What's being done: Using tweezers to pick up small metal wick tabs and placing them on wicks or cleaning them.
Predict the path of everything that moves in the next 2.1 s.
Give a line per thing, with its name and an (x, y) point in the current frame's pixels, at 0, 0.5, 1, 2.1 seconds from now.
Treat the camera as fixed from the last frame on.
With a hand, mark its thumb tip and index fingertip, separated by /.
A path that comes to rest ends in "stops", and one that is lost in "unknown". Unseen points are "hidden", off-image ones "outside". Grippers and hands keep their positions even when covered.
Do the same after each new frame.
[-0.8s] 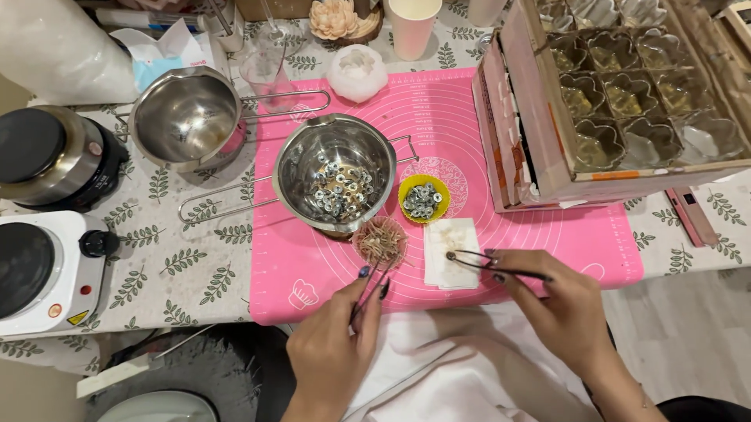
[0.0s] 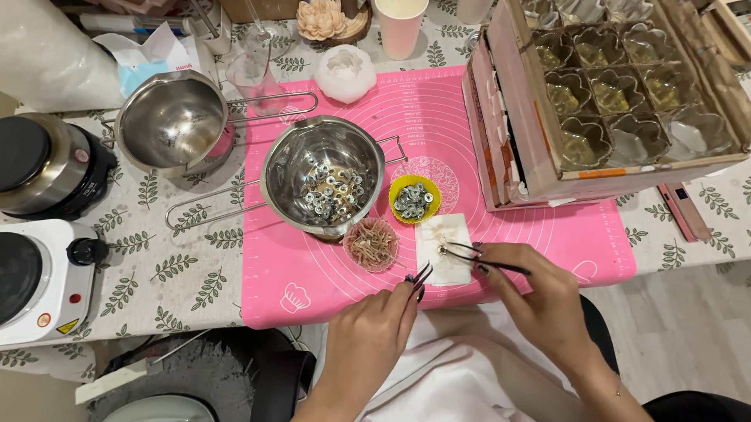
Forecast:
black tweezers: (485, 259) (489, 256) (500, 250) (465, 226)
right hand: (489, 269)/(486, 252) (493, 267)/(493, 249) (506, 259)/(507, 245) (465, 235)/(468, 221)

